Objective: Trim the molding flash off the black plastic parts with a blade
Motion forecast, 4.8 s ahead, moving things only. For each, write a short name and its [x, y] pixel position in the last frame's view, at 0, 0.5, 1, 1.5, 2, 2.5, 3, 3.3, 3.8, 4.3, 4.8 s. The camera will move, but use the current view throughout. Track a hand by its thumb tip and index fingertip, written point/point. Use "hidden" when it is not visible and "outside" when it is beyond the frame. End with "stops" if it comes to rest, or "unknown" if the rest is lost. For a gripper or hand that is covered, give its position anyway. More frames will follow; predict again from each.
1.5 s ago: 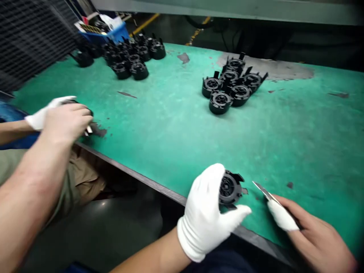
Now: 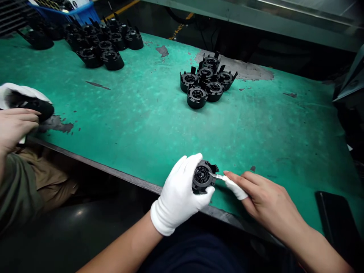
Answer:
round black plastic part with tabs: [204, 177] [206, 178] [202, 177] [203, 177] [206, 178] [205, 177] [205, 177] [197, 176] [195, 175] [196, 174] [190, 175]
slim trimming knife: [222, 177] [220, 177] [232, 184] [222, 189] [220, 186] [219, 185] [219, 188] [228, 188] [209, 209] [202, 209] [269, 213]
left hand: [209, 186]/[203, 158] [213, 185]/[204, 158] [206, 188]/[204, 156] [212, 191]/[206, 153] [211, 194]/[215, 155] [211, 194]/[215, 155] [210, 197]/[215, 155] [210, 187]/[192, 155] [203, 184]/[189, 156] [208, 185]/[188, 158] [189, 184]/[188, 154]
right hand: [238, 186]/[225, 173] [235, 186]/[223, 174] [245, 195]/[231, 186] [239, 198]/[219, 186] [238, 197]/[218, 185] [238, 195]/[218, 183] [233, 190]/[217, 191] [231, 198]/[217, 200] [209, 232]/[195, 231] [211, 216]/[192, 225] [277, 208]/[253, 222]

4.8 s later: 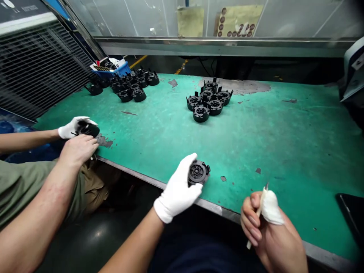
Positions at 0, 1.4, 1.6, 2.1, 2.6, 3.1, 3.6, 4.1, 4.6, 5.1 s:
round black plastic part with tabs: [198, 173] [200, 173] [200, 174] [200, 175] [199, 174] [212, 198] [214, 213] [213, 210] [213, 207] [214, 213]
slim trimming knife: [263, 199] [232, 167] [223, 182] [223, 181] [236, 173] [237, 204] [227, 218] [222, 210] stops
left hand: [198, 181]/[195, 156] [210, 186]/[203, 158] [210, 186]/[203, 158] [210, 185]/[203, 159] [208, 184]/[199, 156] [212, 202]/[207, 175] [201, 209]/[215, 199] [200, 214]/[213, 202] [199, 214]/[212, 203] [201, 215]/[215, 211]
right hand: [267, 192]/[252, 209] [242, 175]/[232, 168] [236, 187]/[224, 179] [238, 186]/[225, 178] [235, 181]/[228, 169] [220, 204]/[215, 193] [233, 223]/[217, 231] [227, 214]/[217, 227] [225, 212]/[212, 217] [227, 221]/[216, 223]

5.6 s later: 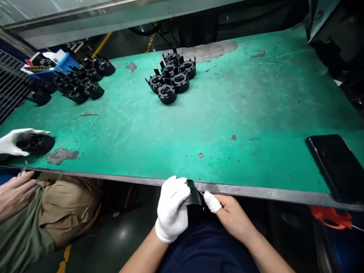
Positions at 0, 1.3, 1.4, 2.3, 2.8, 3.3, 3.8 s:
round black plastic part with tabs: [192, 196] [177, 206] [176, 204] [181, 192] stops
slim trimming knife: [202, 194] [197, 197] [195, 199] [196, 191] [198, 191] [197, 193] [195, 194]
left hand: [184, 200]/[191, 193] [184, 238]/[172, 182] [185, 213]/[172, 180] [189, 197]/[186, 188] [188, 197]/[186, 190] [188, 196]/[187, 191] [189, 199]/[190, 197]
right hand: [207, 196]/[206, 211] [179, 204]/[173, 196] [187, 203]/[180, 197] [200, 195]/[188, 201] [200, 193]/[190, 201] [198, 193]/[190, 203] [199, 195]/[196, 209]

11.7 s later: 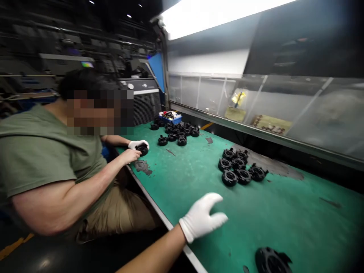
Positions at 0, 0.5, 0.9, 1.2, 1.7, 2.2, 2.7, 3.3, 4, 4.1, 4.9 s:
round black plastic part with tabs: [272, 262] [262, 265] [266, 267] [263, 266] [263, 256] [270, 256] [272, 263] [251, 239] [250, 242] [251, 242] [257, 255]
slim trimming knife: hidden outside outside outside outside outside outside [271, 270] outside outside outside
left hand: [223, 218]/[219, 194] outside/[263, 241] outside/[268, 244] outside/[274, 252] [243, 252]/[268, 254] outside/[271, 233] outside/[280, 245] [261, 271]/[251, 219] [257, 261]/[253, 222] [259, 269]/[254, 225] outside/[258, 235]

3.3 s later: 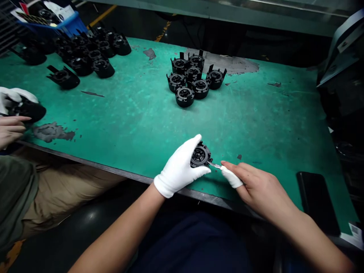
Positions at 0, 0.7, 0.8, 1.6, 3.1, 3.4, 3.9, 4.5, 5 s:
round black plastic part with tabs: [200, 156] [201, 158] [201, 158] [206, 166] [204, 167] [207, 165] [206, 164] [205, 166] [205, 167]
slim trimming knife: [219, 167] [250, 153] [253, 152] [221, 171] [220, 172] [215, 171] [214, 169] [216, 170] [225, 168]
left hand: [211, 173]/[201, 136] [208, 167]/[204, 138] [210, 171]/[205, 140] [220, 185]/[209, 147] [216, 194]/[217, 149] [224, 186]/[210, 146] [224, 181]/[211, 146] [225, 182]/[209, 146] [225, 186]/[209, 146]

